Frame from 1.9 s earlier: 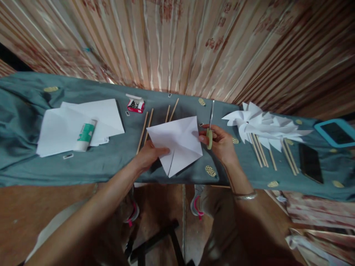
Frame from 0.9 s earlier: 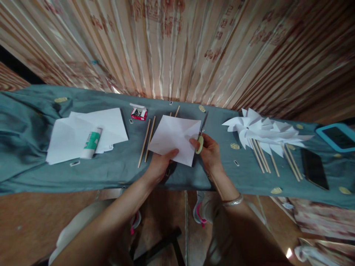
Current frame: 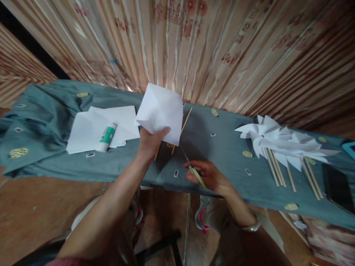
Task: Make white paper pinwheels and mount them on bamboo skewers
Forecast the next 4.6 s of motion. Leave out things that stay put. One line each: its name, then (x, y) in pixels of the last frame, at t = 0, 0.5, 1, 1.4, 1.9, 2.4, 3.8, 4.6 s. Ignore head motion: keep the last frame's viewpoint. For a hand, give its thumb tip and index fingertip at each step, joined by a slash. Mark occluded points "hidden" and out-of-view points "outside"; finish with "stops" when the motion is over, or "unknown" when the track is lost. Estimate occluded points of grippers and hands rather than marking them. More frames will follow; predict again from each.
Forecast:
creased white paper square: (161, 113) (170, 116) stops
left hand: (171, 128)/(164, 124) (178, 132)/(171, 127) (182, 132)/(172, 119) (180, 132)/(171, 122) (180, 134)/(173, 126) (180, 134)/(172, 126) (179, 133)/(171, 124) (179, 133)/(170, 122)
right hand: (185, 178)/(183, 170) (184, 172)/(183, 168) (187, 167)/(184, 166) (187, 167)/(183, 166) (186, 167)/(183, 166) (185, 167)/(182, 166) stops

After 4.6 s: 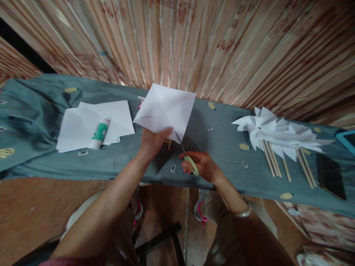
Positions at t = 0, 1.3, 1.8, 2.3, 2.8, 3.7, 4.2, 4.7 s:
creased white paper square: (166, 112) (168, 114) (170, 115) (169, 115) (170, 115) (172, 118) (172, 118) (175, 119)
left hand: (174, 128)/(164, 116) (176, 133)/(172, 128) (177, 136)/(173, 127) (177, 135)/(173, 128) (178, 136)/(173, 127) (179, 138)/(174, 135) (179, 139)/(174, 135) (180, 141)/(176, 135)

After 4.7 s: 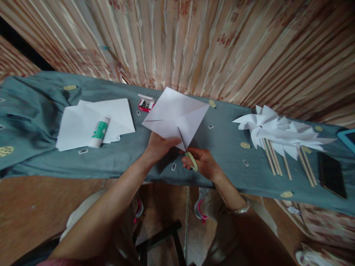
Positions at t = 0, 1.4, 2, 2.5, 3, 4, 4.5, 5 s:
creased white paper square: (175, 117) (177, 118) (178, 120) (178, 120) (179, 120) (179, 120) (165, 113) (186, 132)
green-handled scissors: (187, 151) (188, 151) (188, 151) (188, 151) (188, 150) (187, 150) (194, 159) (224, 135)
left hand: (181, 139)/(176, 133) (181, 140)/(177, 135) (182, 141)/(180, 136) (183, 141)/(181, 136) (183, 142)/(180, 138) (182, 139)/(180, 135) (169, 122)/(170, 123) (177, 141)/(175, 138)
right hand: (179, 161)/(180, 157) (179, 159)/(181, 153) (179, 158)/(180, 149) (179, 158)/(179, 150) (179, 158)/(179, 149) (179, 158)/(179, 150) (191, 166)/(185, 158) (222, 133)/(213, 133)

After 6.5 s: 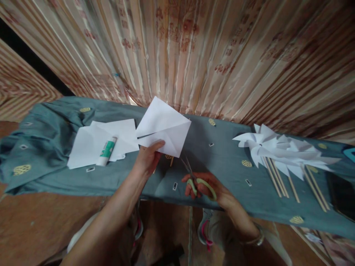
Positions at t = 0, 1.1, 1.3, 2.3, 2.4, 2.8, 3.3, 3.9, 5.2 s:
creased white paper square: (164, 129) (168, 133) (168, 134) (168, 133) (168, 133) (168, 133) (168, 133) (173, 137) (176, 138)
left hand: (168, 141)/(161, 130) (174, 145)/(166, 134) (174, 146)/(166, 134) (174, 146)/(168, 136) (174, 145)/(168, 136) (174, 145)/(167, 136) (176, 146)/(168, 135) (180, 151)/(174, 146) (182, 154)/(176, 147)
right hand: (198, 187)/(184, 183) (188, 182)/(181, 178) (188, 181)/(181, 177) (184, 184)/(181, 177) (184, 184)/(181, 177) (184, 184)/(181, 178) (183, 184)/(181, 177) (183, 183)/(179, 177) (182, 181)/(183, 176)

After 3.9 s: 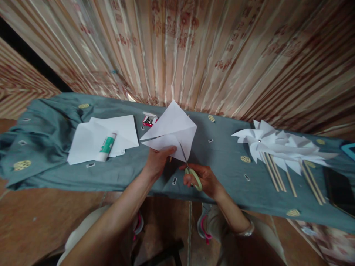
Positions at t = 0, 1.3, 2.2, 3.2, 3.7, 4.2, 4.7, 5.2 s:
creased white paper square: (172, 132) (175, 134) (174, 135) (176, 136) (177, 137) (178, 138) (164, 130) (196, 160)
green-handled scissors: (189, 168) (189, 167) (189, 167) (190, 167) (192, 167) (191, 168) (207, 180) (223, 158)
left hand: (179, 146)/(173, 141) (181, 149)/(175, 143) (180, 149)/(174, 142) (182, 151)/(175, 141) (183, 152)/(174, 140) (183, 152)/(175, 141) (170, 143)/(165, 137) (191, 165)/(189, 162)
right hand: (182, 177)/(178, 172) (181, 176)/(182, 171) (180, 177)/(182, 165) (182, 176)/(182, 166) (182, 176)/(183, 167) (182, 177)/(181, 166) (205, 187)/(197, 181) (212, 165)/(214, 160)

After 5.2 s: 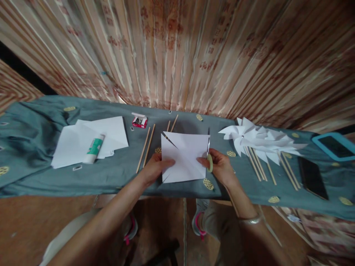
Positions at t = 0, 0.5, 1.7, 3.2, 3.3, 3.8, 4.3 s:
creased white paper square: (184, 157) (178, 149) (158, 130) (160, 131) stops
green-handled scissors: (209, 153) (202, 150) (180, 170) stops
left hand: (178, 161)/(177, 159) (183, 159)/(182, 152) (167, 142)/(161, 134) (169, 144)/(161, 142) (169, 143)/(162, 143) (169, 150)/(163, 145) (168, 149)/(162, 149)
right hand: (198, 160)/(202, 156) (191, 154)/(195, 150) (173, 179)/(171, 175) stops

